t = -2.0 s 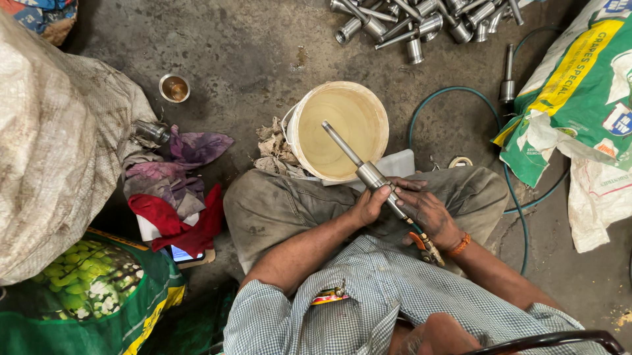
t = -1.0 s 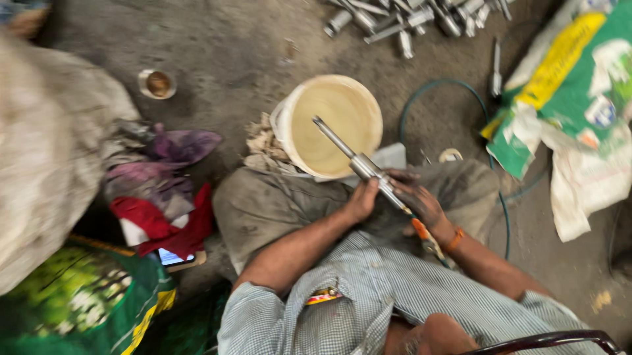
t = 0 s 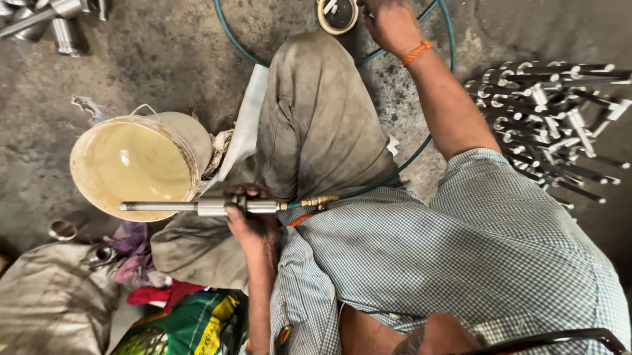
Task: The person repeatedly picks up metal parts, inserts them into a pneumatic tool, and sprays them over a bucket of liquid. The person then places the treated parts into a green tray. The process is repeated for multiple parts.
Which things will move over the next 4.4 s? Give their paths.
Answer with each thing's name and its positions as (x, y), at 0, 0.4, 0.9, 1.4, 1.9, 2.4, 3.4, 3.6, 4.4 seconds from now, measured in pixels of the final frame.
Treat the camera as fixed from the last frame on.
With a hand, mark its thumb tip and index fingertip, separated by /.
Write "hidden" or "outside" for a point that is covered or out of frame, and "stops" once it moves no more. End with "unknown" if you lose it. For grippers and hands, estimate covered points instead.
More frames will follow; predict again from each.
pneumatic tool with orange valve and hose: (261, 206) (274, 197) (282, 176) (247, 190) (234, 192) (231, 194) (251, 180) (254, 180) (259, 185)
steel part with long stem: (183, 206) (206, 195) (210, 173) (196, 176) (186, 177) (183, 178) (203, 167) (183, 188) (191, 197)
small white chalk piece: hidden hidden hidden hidden hidden hidden (125, 186) (115, 199) hidden
left hand: (228, 210)/(239, 194) (248, 188)/(256, 181) (250, 174)/(262, 157) (229, 190)/(234, 167) (216, 195)/(221, 167) (213, 195)/(218, 167) (245, 174)/(237, 163) (248, 172)/(245, 167) (251, 174)/(244, 171)

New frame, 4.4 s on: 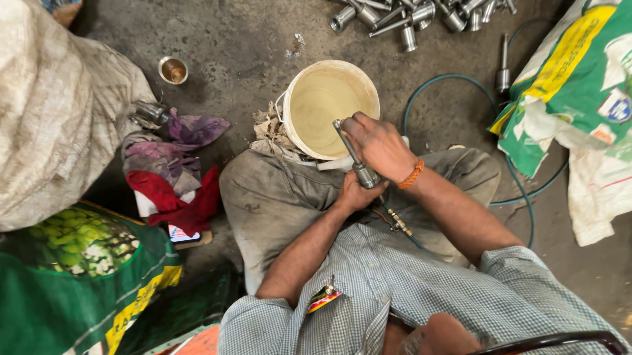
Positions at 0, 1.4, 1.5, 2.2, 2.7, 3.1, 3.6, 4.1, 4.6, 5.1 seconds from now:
pneumatic tool with orange valve and hose: (378, 195) (405, 201) (427, 205) (405, 202) (434, 227) (425, 207) (415, 209) (416, 212) (418, 222) (424, 235)
steel part with long stem: (355, 158) (385, 142) (392, 138) (381, 144) (422, 175) (409, 158) (401, 158) (412, 160) (412, 179) (495, 229)
left hand: (386, 184)/(379, 178) (408, 178)/(392, 171) (416, 174)/(389, 169) (409, 181)/(402, 174) (459, 190)/(458, 178) (433, 180)/(405, 152) (404, 211)/(387, 168) (373, 214)/(377, 188) (423, 228)/(416, 213) (429, 250)/(428, 237)
right hand: (347, 136)/(346, 126) (508, 195)/(512, 195) (460, 249)/(463, 231) (419, 224)/(409, 211) (425, 223)/(410, 225) (403, 196)/(409, 182) (403, 214)/(410, 196) (405, 215)/(417, 194) (448, 242)/(456, 216) (498, 234)/(506, 226)

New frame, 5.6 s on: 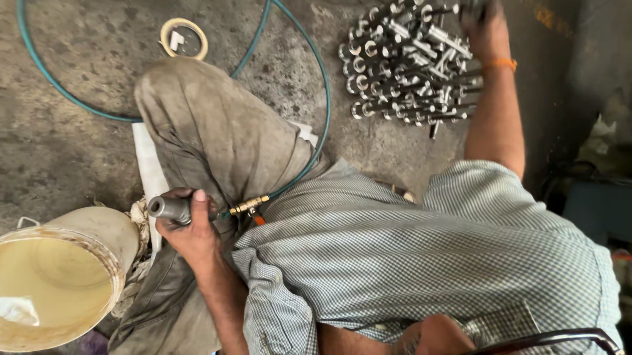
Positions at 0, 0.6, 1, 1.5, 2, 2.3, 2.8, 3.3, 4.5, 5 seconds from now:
pneumatic tool with orange valve and hose: (178, 209) (164, 207) (162, 167) (140, 137) (138, 169) (160, 236) (195, 217) (207, 200) (193, 196) (144, 175)
steel part with long stem: hidden hidden hidden hidden outside outside (156, 300) (155, 276) (126, 257) (20, 197)
left hand: (201, 194)/(185, 195) (183, 196)/(162, 191) (234, 315)/(198, 317) outside outside outside (140, 320)/(144, 321) (121, 333)/(90, 325) (94, 299)/(74, 280) (94, 190)/(29, 207)
right hand: (458, 14)/outside (236, 104)/(216, 95) (162, 163)/(185, 164) (152, 151)/(177, 144) (155, 181)/(167, 175) (178, 246)/(170, 234) (215, 220)/(192, 205) (222, 208)/(222, 201) (209, 206)/(188, 191) (171, 166)/(181, 170)

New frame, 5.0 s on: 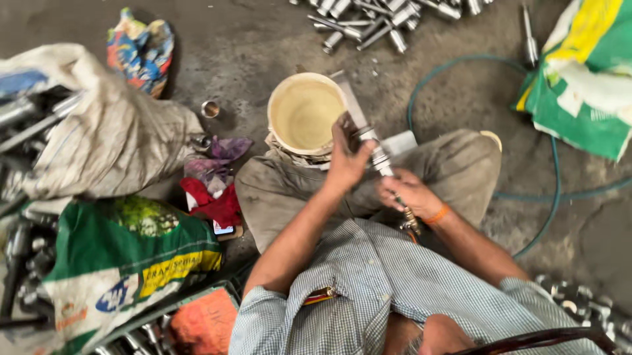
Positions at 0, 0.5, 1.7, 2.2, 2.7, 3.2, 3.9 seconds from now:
pneumatic tool with orange valve and hose: (383, 166) (425, 154) (340, 174) (324, 170) (320, 162) (319, 159) (334, 136)
steel part with long stem: (355, 110) (444, 96) (311, 134) (298, 133) (294, 130) (293, 129) (298, 118)
left hand: (377, 146)/(356, 117) (408, 209)/(407, 196) (337, 156)/(346, 161) (317, 153)/(330, 154) (312, 146)/(326, 149) (307, 142)/(330, 143) (302, 138)/(329, 126)
right hand: (388, 179)/(383, 185) (411, 155)/(416, 167) (349, 198)/(345, 171) (336, 203)/(333, 167) (328, 195)/(323, 160) (328, 193)/(324, 156) (354, 135)/(339, 137)

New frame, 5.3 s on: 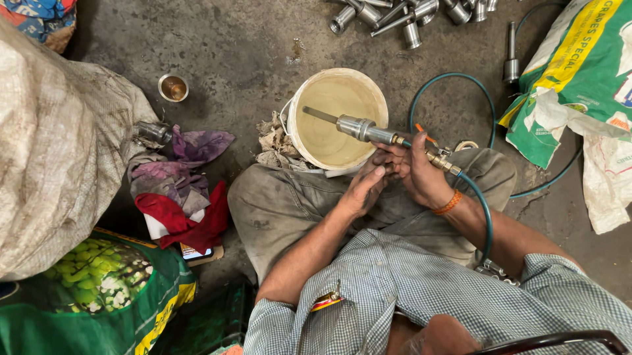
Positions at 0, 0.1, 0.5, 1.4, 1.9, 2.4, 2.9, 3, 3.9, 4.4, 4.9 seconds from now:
pneumatic tool with orange valve and hose: (383, 136) (382, 135) (380, 134) (422, 178) (431, 214) (499, 262) (441, 186) (450, 184) (453, 181) (443, 175) (425, 154)
steel part with long stem: (336, 120) (335, 119) (334, 120) (375, 145) (400, 170) (484, 220) (449, 150) (452, 136) (460, 132) (493, 116) outside
left hand: (379, 169)/(396, 151) (379, 168)/(396, 149) (378, 168)/(393, 149) (376, 147)/(401, 145) (411, 170)/(418, 176) (575, 296)/(546, 257) (466, 179)/(441, 153) (464, 188)/(436, 154) (470, 155)/(443, 124) (511, 89)/(495, 84) outside
right hand: (424, 135)/(381, 141) (423, 133)/(379, 141) (418, 134)/(376, 144) (451, 199)/(429, 168) (461, 239)/(477, 229) (467, 262)/(449, 258) (431, 194)/(430, 185) (437, 195)/(435, 189) (439, 189)/(443, 184) (434, 184)/(434, 167) (424, 174)/(421, 160)

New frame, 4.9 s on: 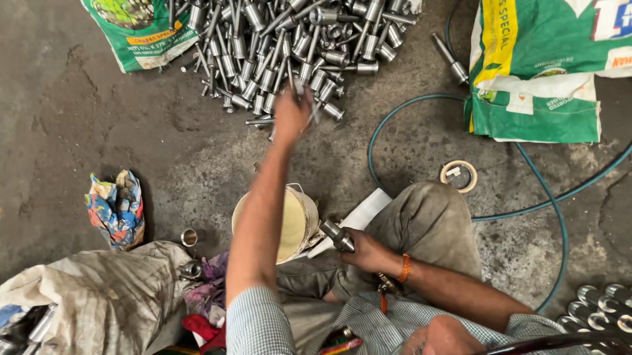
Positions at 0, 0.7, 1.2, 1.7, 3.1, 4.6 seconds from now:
pneumatic tool with orange valve and hose: (338, 237) (348, 245) (391, 256) hidden (337, 302) (347, 347)
left hand: (306, 86)/(303, 76) (241, 304)/(233, 286) outside outside outside outside
right hand: (340, 257)/(339, 242) (342, 264)/(345, 260) (368, 247)/(370, 248) unknown

